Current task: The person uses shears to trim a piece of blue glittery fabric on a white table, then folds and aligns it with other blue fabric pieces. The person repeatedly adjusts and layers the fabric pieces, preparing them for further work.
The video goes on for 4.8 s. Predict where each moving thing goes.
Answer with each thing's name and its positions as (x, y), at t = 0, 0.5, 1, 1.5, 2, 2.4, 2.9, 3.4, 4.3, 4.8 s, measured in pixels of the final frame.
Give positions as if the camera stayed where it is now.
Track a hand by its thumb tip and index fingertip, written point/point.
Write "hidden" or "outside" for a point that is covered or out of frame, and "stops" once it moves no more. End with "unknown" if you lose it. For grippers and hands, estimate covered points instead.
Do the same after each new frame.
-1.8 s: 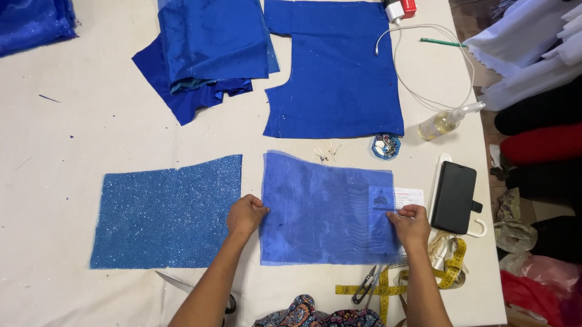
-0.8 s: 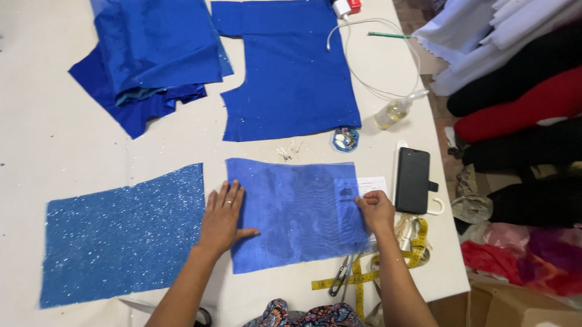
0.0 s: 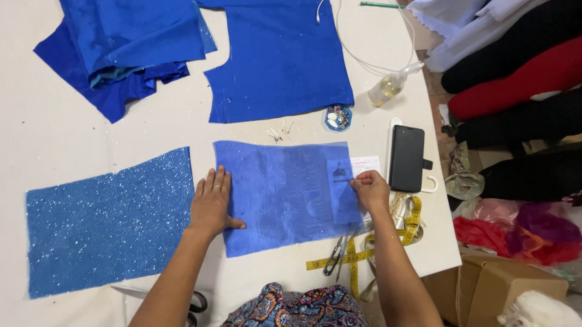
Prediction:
black-handled shears: (162, 297) (162, 297) (162, 297) (162, 297) (162, 297) (170, 308) (172, 306) (262, 286) (320, 279) (320, 259)
small thread snips: (335, 256) (333, 263) (362, 264) (360, 268) (370, 259) (365, 257) stops
thin metal tweezers: (341, 262) (351, 255) (360, 249) (370, 242) (375, 244) (374, 250) (444, 222) (426, 243) stops
left hand: (244, 230)/(228, 176) (245, 231)/(227, 172) (245, 230)/(227, 172) (239, 233)/(218, 175) outside/(141, 303) (173, 312)/(174, 297) (178, 312)/(171, 303) (250, 282)/(254, 280) (322, 282)/(323, 275) (321, 254)/(330, 251)
right hand: (352, 185)/(358, 180) (322, 261)/(332, 248) (356, 260)/(370, 254) (359, 259)/(367, 253) (352, 271)/(372, 271) (361, 267)/(375, 266) (440, 241)/(445, 240) (321, 297)/(315, 288) (345, 283)/(311, 289) (340, 283)/(320, 280)

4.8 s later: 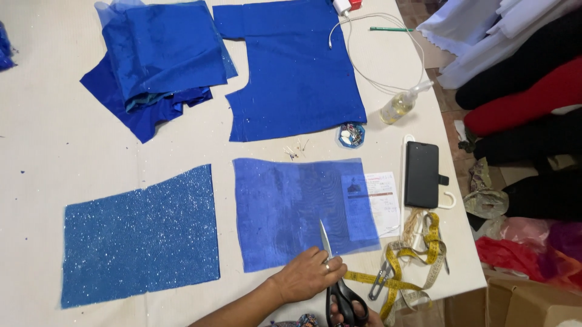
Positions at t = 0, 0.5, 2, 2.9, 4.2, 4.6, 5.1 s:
black-handled shears: (334, 275) (333, 206) (317, 163) (336, 173) (342, 179) (346, 208) (336, 226)
left hand: (334, 270)/(343, 267) (294, 171)/(292, 160) (293, 165)/(295, 163) (312, 181)/(319, 180) (320, 187)/(323, 186) stops
right hand: (355, 302)/(334, 299) (318, 227)/(328, 229) (303, 175)/(314, 161) (318, 182)/(332, 170) (324, 185)/(336, 175) (326, 219)/(341, 206) (322, 243)/(337, 226)

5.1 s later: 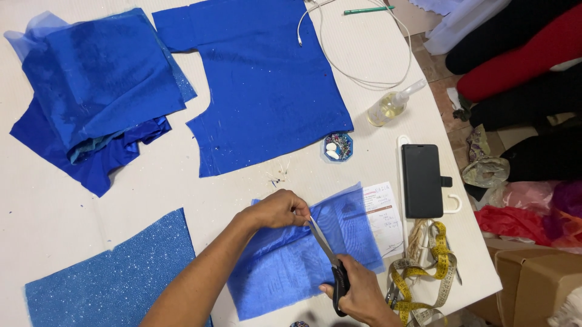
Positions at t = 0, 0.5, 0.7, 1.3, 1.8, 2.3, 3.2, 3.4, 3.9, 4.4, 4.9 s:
sheer blue fabric piece: (303, 253) (303, 252) (303, 252) (303, 254) (303, 254) (295, 245) stops
black-handled shears: (334, 263) (335, 265) (336, 265) (334, 267) (335, 268) (353, 282) outside outside outside stops
left hand: (307, 225)/(309, 225) (306, 226)/(307, 225) (307, 226)/(307, 226) (304, 227)/(303, 226) (304, 226)/(305, 225) (280, 207)/(290, 194) (214, 205)/(226, 182) (205, 206)/(210, 180) (301, 318)/(305, 306) (299, 298)/(302, 288) (299, 292)/(296, 272)
right hand: (321, 286)/(335, 259) (323, 289)/(336, 260) (322, 290)/(333, 264) (321, 292)/(331, 266) (320, 293)/(331, 270) (338, 304)/(348, 279) outside/(312, 320) outside/(317, 320) (319, 312)/(317, 301) (316, 302)/(313, 297) (313, 297)/(310, 292)

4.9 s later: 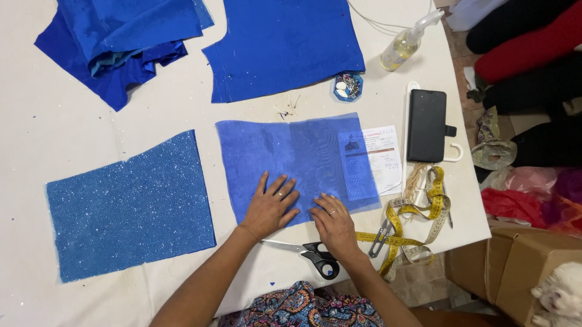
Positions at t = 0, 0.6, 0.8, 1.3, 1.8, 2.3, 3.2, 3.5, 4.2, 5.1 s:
left hand: (300, 210)/(298, 194) (306, 225)/(301, 219) (306, 227)/(301, 224) (305, 223)/(302, 220) (307, 219)/(303, 217) (307, 216)/(301, 212) (315, 208)/(312, 208) (321, 205)/(318, 206) (324, 200)/(327, 206) (329, 199)/(330, 189)
right hand: (313, 214)/(310, 210) (311, 210)/(310, 206) (312, 211)/(310, 207) (315, 212)/(311, 208) (311, 218)/(319, 216) (314, 211)/(317, 212) (321, 203)/(319, 202) (324, 201)/(321, 198) (331, 202)/(328, 196) (337, 196)/(334, 195)

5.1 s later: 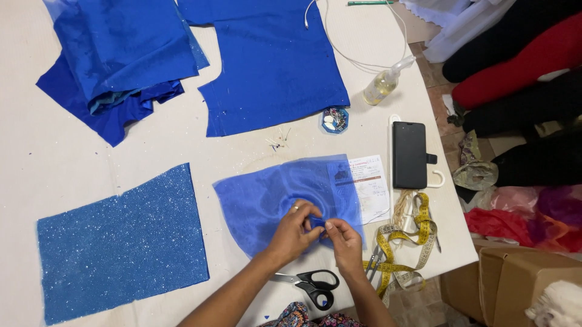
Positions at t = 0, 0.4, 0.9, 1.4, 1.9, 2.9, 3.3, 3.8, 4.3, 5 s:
sheer blue fabric piece: (291, 203) (291, 202) (291, 200) (293, 203) (294, 203) (296, 205) (295, 205) (296, 204) (297, 206) (294, 222)
black-handled shears: (301, 280) (301, 280) (301, 280) (305, 281) (378, 261) (361, 254) (362, 253) (361, 253) (398, 232) (378, 170)
left hand: (320, 229)/(321, 219) (325, 221)/(326, 222) (323, 218)/(322, 219) (324, 219)/(323, 221) (322, 220)/(321, 220) (320, 222)/(320, 222) (321, 222)/(321, 222) (321, 221)/(320, 221) (318, 228)/(319, 228) (271, 264)/(273, 246)
right hand: (328, 225)/(325, 224) (330, 224)/(327, 222) (331, 238)/(335, 232) (322, 301)/(324, 285) (366, 289)/(383, 283) (356, 278)/(375, 269) (357, 276)/(377, 270) (356, 277)/(373, 269) (386, 254)/(389, 248) (379, 194)/(385, 188)

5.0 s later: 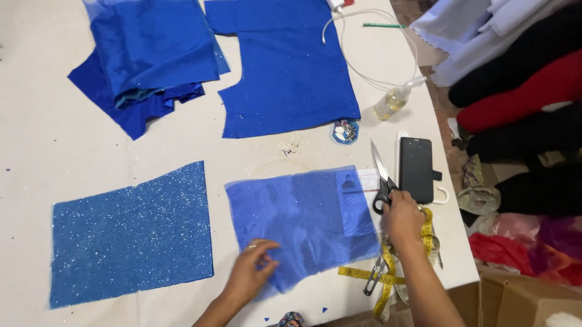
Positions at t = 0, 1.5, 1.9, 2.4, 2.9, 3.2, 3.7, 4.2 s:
sheer blue fabric piece: (302, 225) (316, 216) (311, 211) (320, 210) (311, 207) stops
blue glittery fabric piece: (132, 237) (132, 237) (132, 237) (132, 237) (132, 237) (117, 243) stops
left hand: (277, 264)/(280, 247) (265, 230)/(258, 230) (261, 227)/(241, 221) (260, 220)/(253, 214) (74, 290)/(64, 280) (26, 316)/(40, 292) (30, 307)/(45, 292) (38, 294)/(43, 295)
right hand: (385, 204)/(391, 200) (354, 208)/(359, 202) (352, 203)/(351, 198) unknown

